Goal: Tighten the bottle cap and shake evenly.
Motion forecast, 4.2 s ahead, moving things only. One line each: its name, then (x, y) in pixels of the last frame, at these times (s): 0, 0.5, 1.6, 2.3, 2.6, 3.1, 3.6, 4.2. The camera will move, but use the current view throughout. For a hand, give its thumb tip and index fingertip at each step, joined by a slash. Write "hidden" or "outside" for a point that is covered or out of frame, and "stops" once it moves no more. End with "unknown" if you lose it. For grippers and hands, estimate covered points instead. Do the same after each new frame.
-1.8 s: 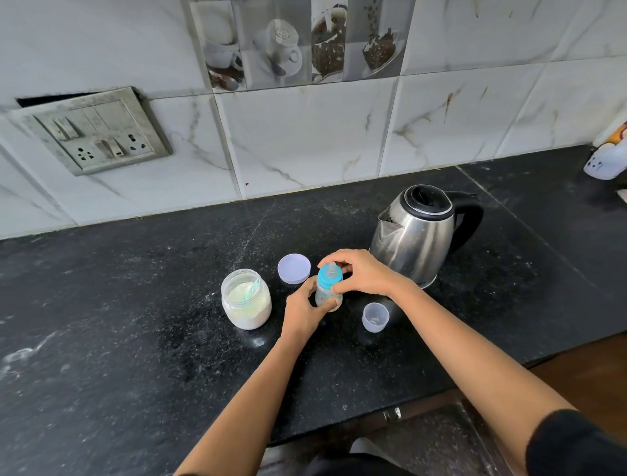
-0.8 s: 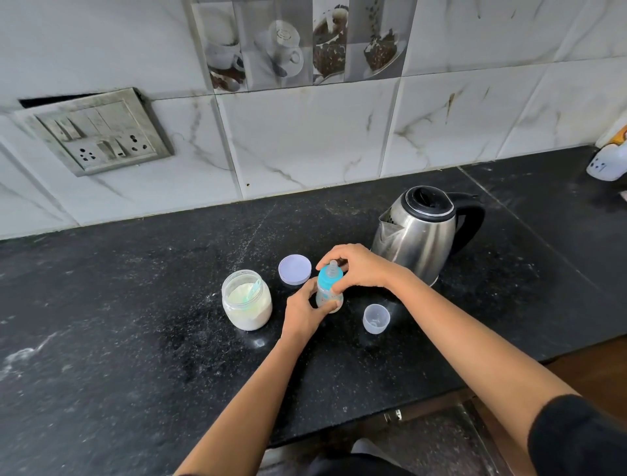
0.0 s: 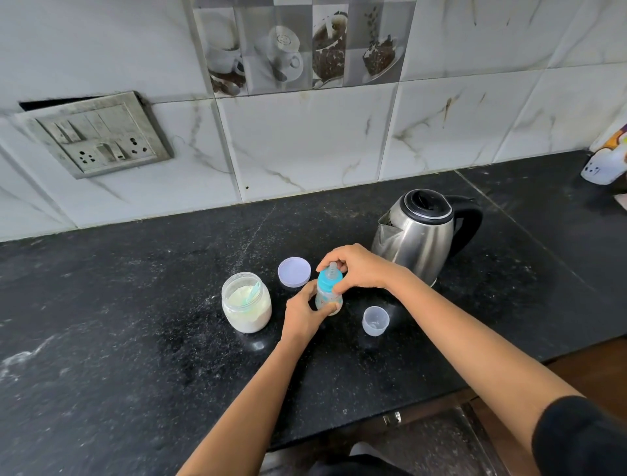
right hand: (334, 291)/(319, 270) (333, 296)/(320, 266) (328, 295)/(343, 275) (334, 291)/(321, 257) (339, 293)/(335, 260) (321, 295)/(322, 272) (316, 285)/(335, 276) (318, 288)/(330, 273)

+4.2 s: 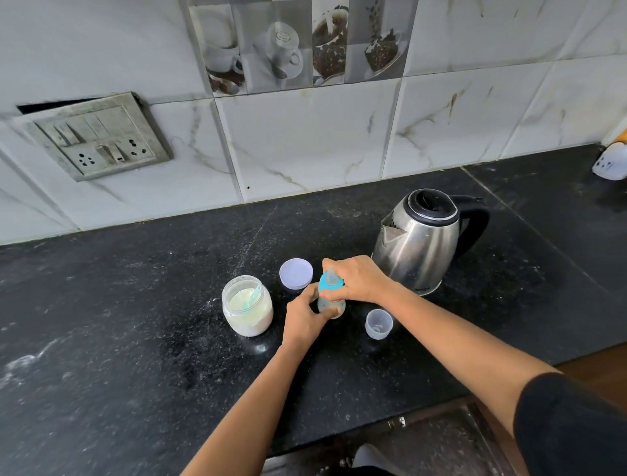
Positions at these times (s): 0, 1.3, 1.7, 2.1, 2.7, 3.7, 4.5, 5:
baby bottle: (331, 305) (331, 307) (330, 310) (328, 310) (330, 311) (354, 288) (354, 233) (341, 279)
blue screw collar with nipple: (331, 282) (333, 287) (331, 294) (332, 294) (333, 295) (354, 262) (360, 207) (330, 238)
clear plastic bottle cover: (379, 324) (361, 250) (332, 284) (332, 283) (333, 283) (360, 256) (371, 201) (332, 226)
left hand: (336, 312)/(329, 286) (337, 319)/(322, 291) (341, 319)/(329, 294) (340, 315)/(330, 294) (343, 315)/(330, 292) (320, 350)/(312, 333) stops
right hand: (319, 292)/(332, 276) (358, 247)/(364, 231) (328, 297)/(333, 275) (325, 301)/(335, 274) (332, 309)/(336, 274) (360, 259)/(342, 261) (363, 198)/(346, 209) (343, 223)/(318, 222)

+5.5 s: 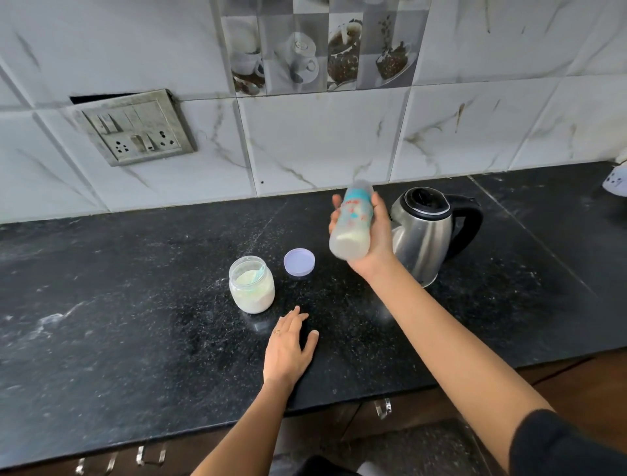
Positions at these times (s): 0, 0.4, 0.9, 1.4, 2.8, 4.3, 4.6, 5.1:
baby bottle: (352, 230) (345, 248) (357, 234) (358, 239) (359, 251) (353, 256) (351, 253) (358, 241)
blue screw collar with nipple: (358, 198) (344, 209) (363, 196) (363, 205) (359, 214) (348, 216) (348, 215) (363, 207)
clear plastic bottle cover: (361, 187) (344, 195) (366, 184) (366, 192) (361, 200) (348, 202) (350, 202) (367, 197)
right hand: (369, 191)/(342, 195) (359, 196)/(325, 212) (376, 186)/(347, 201) (374, 194)/(346, 208) (373, 201)/(347, 217) (349, 215)/(332, 215) (350, 212)/(332, 212) (363, 200)/(347, 207)

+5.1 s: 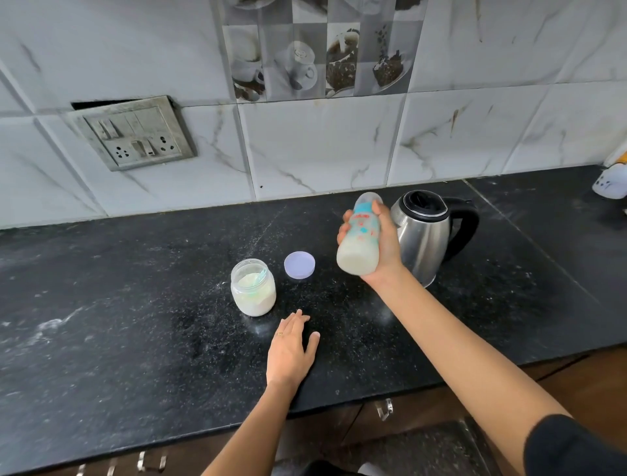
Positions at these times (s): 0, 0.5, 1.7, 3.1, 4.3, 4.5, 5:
baby bottle: (360, 242) (353, 261) (350, 267) (352, 265) (338, 291) (343, 276) (340, 282)
blue screw collar with nipple: (364, 209) (352, 222) (348, 231) (352, 226) (332, 253) (342, 240) (337, 246)
clear plastic bottle cover: (368, 199) (355, 209) (352, 218) (357, 213) (333, 237) (346, 228) (340, 234)
left hand: (315, 330)/(307, 315) (316, 330)/(307, 314) (315, 331)/(307, 315) (314, 328)/(298, 303) stops
right hand: (364, 202)/(349, 209) (353, 216)/(341, 218) (352, 223)/(338, 229) (355, 217)/(340, 222) (337, 243)/(319, 253) (345, 232)/(327, 242) (341, 238)/(323, 249)

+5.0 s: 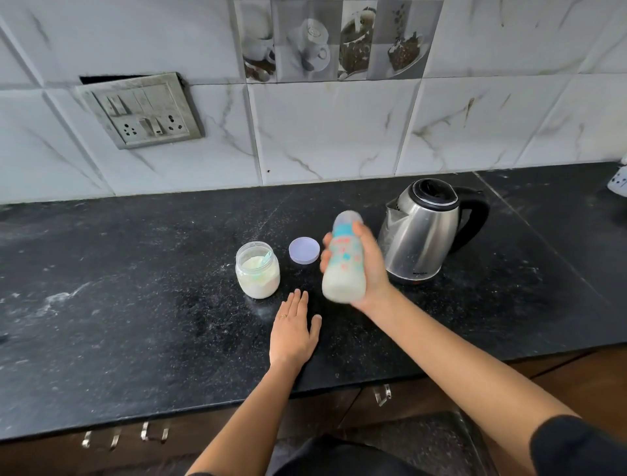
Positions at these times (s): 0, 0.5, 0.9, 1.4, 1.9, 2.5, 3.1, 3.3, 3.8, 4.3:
baby bottle: (345, 267) (339, 268) (341, 271) (349, 237) (345, 252) (353, 230) (349, 242) (350, 251) (347, 249) (340, 279)
blue screw collar with nipple: (344, 231) (334, 228) (334, 232) (351, 207) (339, 212) (347, 187) (342, 201) (343, 210) (346, 212) (329, 241)
clear plastic bottle cover: (348, 218) (336, 212) (335, 216) (351, 196) (340, 197) (346, 168) (341, 181) (343, 195) (347, 199) (327, 225)
right hand: (348, 223)/(330, 233) (340, 218)/(322, 229) (338, 220)/(319, 231) (352, 197)/(332, 208) (345, 205)/(322, 214) (353, 178)/(327, 177) (349, 194)/(320, 194) (351, 204)/(327, 207) (349, 206)/(328, 213) (335, 228)/(315, 238)

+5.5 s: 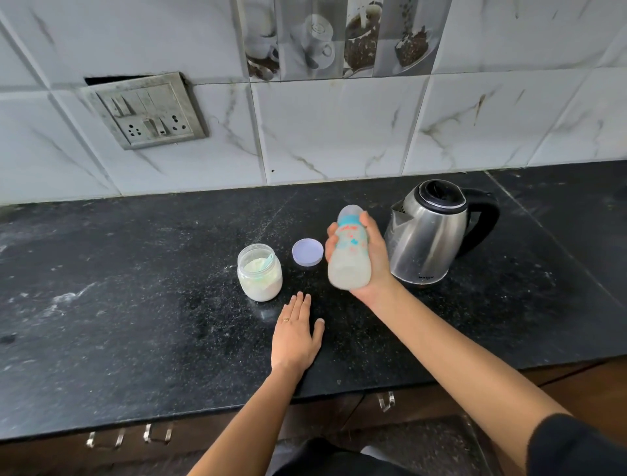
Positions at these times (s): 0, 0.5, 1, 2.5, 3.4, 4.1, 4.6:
baby bottle: (350, 256) (352, 259) (351, 272) (350, 267) (358, 256) (341, 283) (354, 249)
blue screw collar with nipple: (350, 222) (351, 222) (345, 231) (344, 224) (354, 216) (331, 244) (355, 212)
clear plastic bottle cover: (351, 211) (353, 208) (346, 216) (344, 208) (353, 202) (329, 227) (356, 200)
right hand: (356, 213)/(335, 224) (355, 212)/(334, 222) (355, 222)/(331, 233) (351, 215)/(326, 226) (361, 212)/(334, 218) (338, 228)/(318, 236) (360, 203)/(336, 215)

